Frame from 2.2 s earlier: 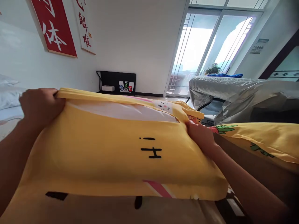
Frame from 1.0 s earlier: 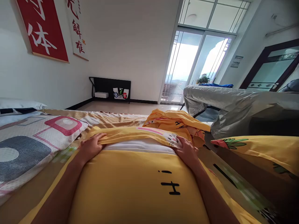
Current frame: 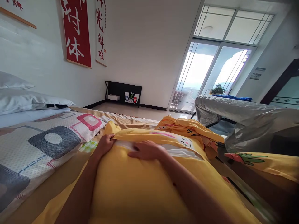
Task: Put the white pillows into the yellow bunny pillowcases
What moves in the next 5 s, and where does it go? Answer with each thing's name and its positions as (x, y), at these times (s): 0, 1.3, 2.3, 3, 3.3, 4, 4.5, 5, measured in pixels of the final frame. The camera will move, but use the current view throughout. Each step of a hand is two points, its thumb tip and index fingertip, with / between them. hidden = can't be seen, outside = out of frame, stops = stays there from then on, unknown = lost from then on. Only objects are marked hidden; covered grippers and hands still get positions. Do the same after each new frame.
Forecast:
pillow in yellow bunny pillowcase: (147, 174) (167, 178) (172, 181) (175, 182) (174, 182) (170, 177) (152, 183) (147, 188)
left hand: (118, 138)/(117, 143) (129, 136)/(119, 147) (132, 140)/(126, 142) (126, 135)/(119, 139) (124, 136)/(116, 138) (133, 154)/(136, 151) (122, 153)/(121, 160) (119, 158)/(115, 166)
right hand: (129, 154)/(135, 152) (121, 156)/(120, 160) (128, 155)/(125, 161) (137, 155)/(136, 163) (139, 156)/(137, 163) (142, 153)/(140, 159) (135, 154)/(135, 161) (143, 159)/(144, 168)

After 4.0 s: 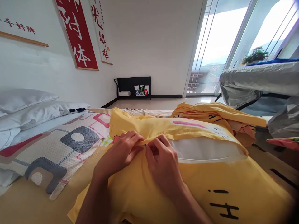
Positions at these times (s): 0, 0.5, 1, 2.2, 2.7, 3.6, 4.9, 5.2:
pillow in yellow bunny pillowcase: (182, 169) (161, 175) (156, 181) (165, 188) (175, 198) (182, 200) (194, 215) outside
left hand: (141, 147)/(144, 144) (129, 147)/(129, 154) (126, 152)/(123, 159) (131, 182)/(123, 186) (217, 214)/(218, 200) (208, 188)/(203, 202) unknown
right hand: (149, 146)/(147, 152) (142, 147)/(143, 154) (150, 152)/(151, 161) (247, 211)/(241, 217) outside outside unknown

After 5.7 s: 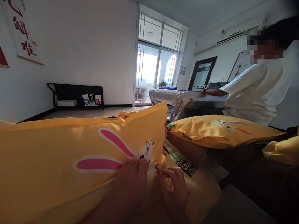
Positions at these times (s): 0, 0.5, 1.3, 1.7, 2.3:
pillow in yellow bunny pillowcase: (89, 184) (88, 186) (82, 187) (79, 182) (100, 169)
left hand: (140, 167)/(144, 172) (137, 170)/(145, 173) (140, 169)/(146, 173) (136, 167)/(140, 165) (50, 157)/(51, 155)
right hand: (162, 171)/(162, 175) (165, 165)/(166, 170) (158, 164)/(156, 156) (159, 157)/(154, 153) (149, 140)/(149, 142)

